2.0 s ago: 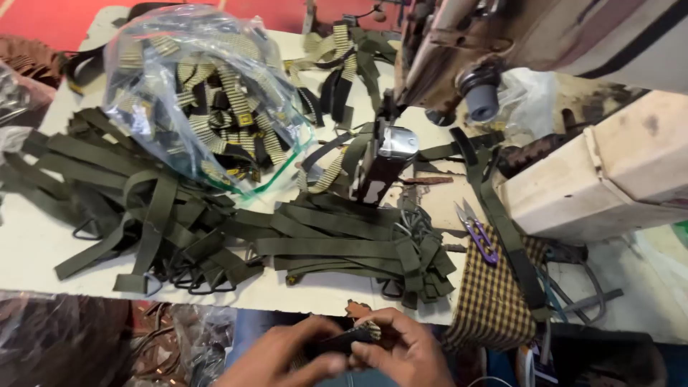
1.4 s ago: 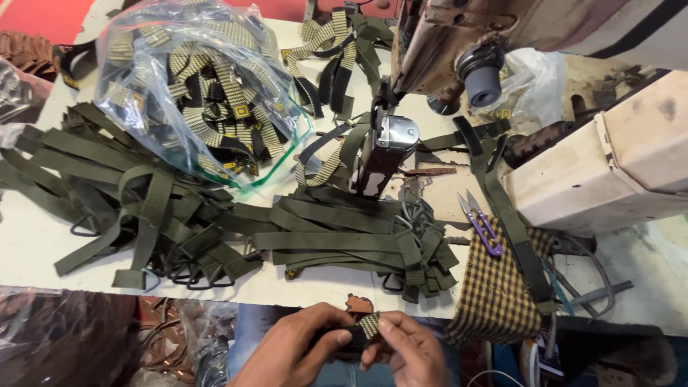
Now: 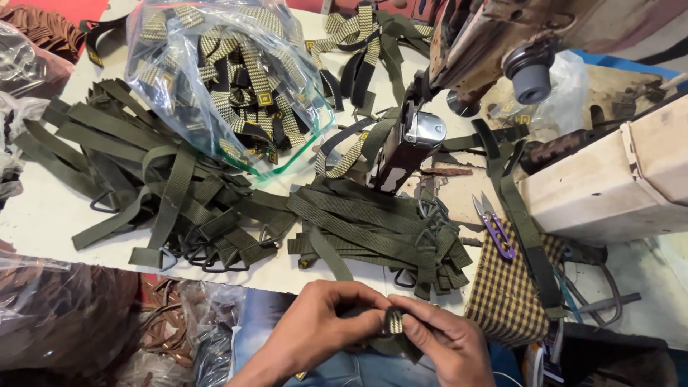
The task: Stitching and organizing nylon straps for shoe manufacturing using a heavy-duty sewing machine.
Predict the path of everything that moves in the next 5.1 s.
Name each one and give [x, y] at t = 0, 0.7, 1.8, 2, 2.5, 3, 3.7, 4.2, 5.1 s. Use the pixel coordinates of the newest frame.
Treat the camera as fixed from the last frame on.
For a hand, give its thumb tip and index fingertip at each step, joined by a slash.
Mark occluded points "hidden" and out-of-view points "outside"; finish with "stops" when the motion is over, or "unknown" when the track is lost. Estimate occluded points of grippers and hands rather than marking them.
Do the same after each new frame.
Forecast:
checkered black-backed strap: [392, 320] [403, 330] [393, 320] [395, 316] [395, 291] [294, 163] [298, 152] [299, 148] [370, 145]
olive strap with metal ring: [387, 342] [386, 342] [388, 337] [389, 336] [392, 315] [386, 156] [383, 143] [387, 138] [416, 141]
left hand: [379, 319]/[386, 318] [397, 327]/[393, 309] [384, 327]/[396, 305] [386, 319]/[396, 306] [386, 294]/[392, 280] [387, 123]/[383, 142] [383, 111]/[382, 133] [384, 107]/[381, 127] [374, 138]/[389, 121]
right hand: [406, 329]/[395, 301] [408, 331]/[399, 314] [405, 336]/[400, 317] [407, 334]/[401, 315] [413, 315]/[408, 295] [421, 141]/[417, 117] [416, 128]/[412, 112] [416, 124]/[416, 103] [475, 177]/[480, 162]

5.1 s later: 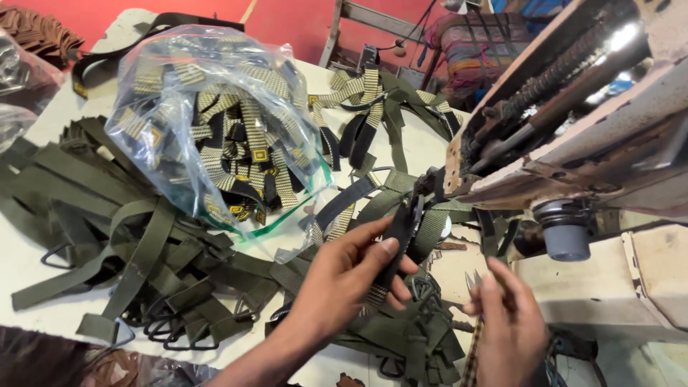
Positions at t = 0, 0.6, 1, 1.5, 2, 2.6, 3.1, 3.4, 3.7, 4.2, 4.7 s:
purple thread snips: [475, 292] [484, 302] [412, 330] [380, 248] [387, 282] [497, 322] hidden hidden hidden hidden hidden
checkered black-backed strap: [387, 269] [385, 277] [407, 295] [407, 295] [407, 295] [407, 295] [428, 241] [426, 242] [425, 229] [429, 220] [407, 207]
olive strap with metal ring: [430, 231] [430, 231] [430, 231] [430, 231] [430, 231] [430, 231] [383, 187] [376, 189] [371, 183] [383, 182] [381, 212]
joined checkered and olive strap: [353, 206] [353, 206] [373, 175] [360, 190] [344, 160] [371, 126] stops
left hand: [388, 246]/[404, 219] [376, 241]/[388, 222] [365, 206]/[356, 192] [343, 224]/[338, 208] [331, 202]/[309, 187] [408, 184]/[423, 170] [391, 233]/[396, 209] [390, 237]/[391, 206] [388, 224]/[388, 196] [385, 195]/[389, 170] [386, 263]/[392, 225]
right hand: [486, 284]/[490, 264] [496, 327]/[494, 323] [418, 361]/[393, 357] [388, 261]/[352, 267] [397, 304]/[359, 309] [483, 331]/[518, 318] [457, 262]/[437, 237] [452, 261]/[433, 235] [449, 251]/[434, 218] [457, 251]/[457, 217] [423, 183]/[409, 165]

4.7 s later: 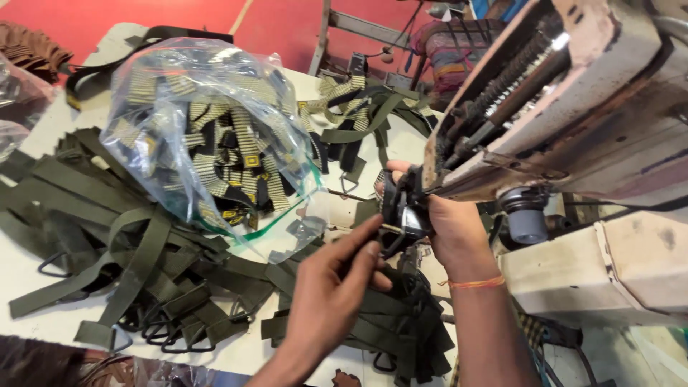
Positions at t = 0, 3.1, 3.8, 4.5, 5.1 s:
olive strap with metal ring: [371, 210] [344, 248] stops
checkered black-backed strap: hidden hidden [203, 210] [271, 348] outside
left hand: [375, 255]/[380, 220] [232, 249]/[230, 221] [139, 229]/[141, 190] [153, 303]/[166, 316] outside

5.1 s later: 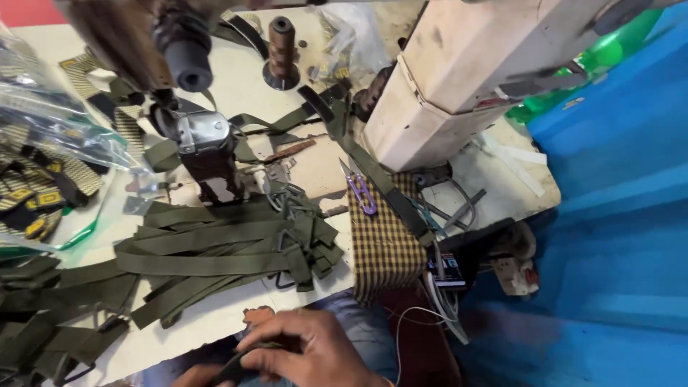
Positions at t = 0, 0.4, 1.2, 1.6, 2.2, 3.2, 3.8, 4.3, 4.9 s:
checkered black-backed strap: [239, 363] [247, 364] [292, 333] [347, 322] [366, 336] [370, 346] [368, 348] [365, 344] [367, 331]
olive strap with metal ring: [204, 263] [204, 263] [318, 260] [365, 350] [355, 373] [353, 374] [352, 383] [356, 371] [357, 360]
left hand: [234, 385]/[234, 370] [251, 360]/[251, 358] [286, 331]/[282, 327] [337, 325]/[343, 317] [350, 345]/[348, 327] [356, 355]/[359, 325] [347, 369]/[356, 344] [350, 357]/[353, 357] [354, 341]/[360, 324]
right hand: [254, 368]/[250, 349] [308, 331]/[305, 324] [379, 276]/[392, 267] [379, 342]/[374, 316] [374, 346]/[362, 326] [383, 339]/[370, 329] [378, 348]/[370, 336] [376, 350]/[369, 335] [377, 343]/[374, 322]

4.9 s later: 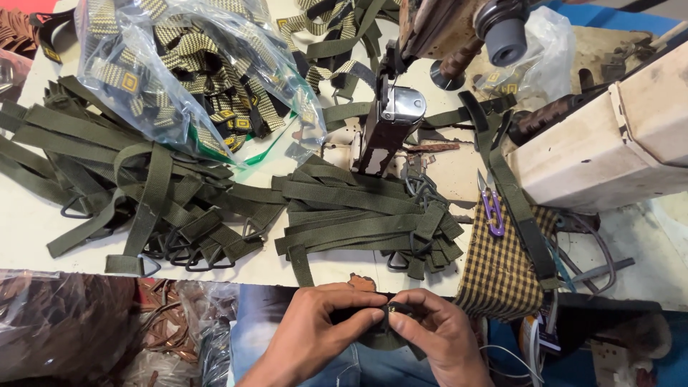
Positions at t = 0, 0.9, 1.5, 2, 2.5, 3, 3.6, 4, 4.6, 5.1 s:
purple thread snips: [491, 206] [491, 206] hidden hidden hidden [471, 189] [482, 208] [439, 260] [334, 167] [420, 246]
checkered black-backed strap: [346, 71] [346, 71] [346, 71] [346, 71] [346, 71] [346, 71] [346, 71] [325, 76] [276, 85] outside
olive strap with metal ring: [346, 112] [346, 112] [346, 112] [346, 112] [346, 112] [346, 112] [346, 112] [351, 37] [295, 30] outside
checkered black-backed strap: [387, 312] [387, 306] [264, 163] [258, 155] [258, 152] [341, 162] [338, 176] stops
olive strap with metal ring: [378, 335] [376, 332] [358, 153] [352, 134] [350, 125] [394, 127] stops
left hand: [375, 317]/[382, 302] [372, 311]/[374, 294] [361, 113]/[358, 135] [355, 92]/[353, 117] [355, 78]/[352, 106] [351, 135]/[348, 102] [321, 118]/[324, 99] [318, 88]/[318, 77] [268, 105]/[264, 91] outside
right hand: [396, 324]/[395, 304] [398, 324]/[396, 300] [399, 140]/[394, 109] [392, 117]/[389, 90] [392, 104]/[393, 83] [466, 202]/[475, 188] [482, 214]/[487, 211] [459, 243]/[418, 237] [334, 153]/[306, 158] [430, 238]/[396, 221]

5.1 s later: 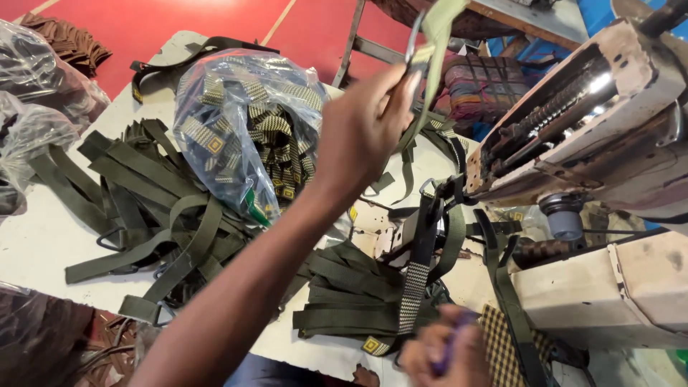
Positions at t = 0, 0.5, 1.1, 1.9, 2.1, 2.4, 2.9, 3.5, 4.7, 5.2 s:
purple thread snips: [449, 339] [487, 311] hidden hidden hidden hidden hidden hidden [497, 307] [497, 307]
checkered black-backed strap: [417, 59] [396, 129] [396, 129] [396, 129] [396, 129] [396, 129] [396, 129] [396, 129] [396, 129] hidden
olive strap with metal ring: [439, 32] [430, 112] stops
checkered black-backed strap: [416, 277] [438, 263] [446, 207] [439, 201] [440, 194] [433, 191] [434, 179] [440, 190] [405, 192] [404, 138]
olive strap with metal ring: [454, 236] [457, 229] [403, 176] [449, 255] [407, 203] [402, 205] [409, 193] [419, 235] [450, 224] [432, 163]
left hand: [414, 87]/[418, 81] [436, 187]/[449, 171] [424, 215]/[422, 191] [411, 202]/[420, 189] [420, 230]/[422, 209] [418, 232]/[421, 211] [423, 215]/[422, 201] [428, 195]/[428, 177] [428, 219]/[425, 187] [432, 157]/[437, 138]
right hand: [474, 336]/[444, 313] [491, 326]/[510, 316] [462, 257]/[456, 215] [471, 212]/[457, 200] [449, 187]/[440, 171] [444, 180]/[431, 170] [439, 171]/[433, 156] [469, 193]/[473, 181] unknown

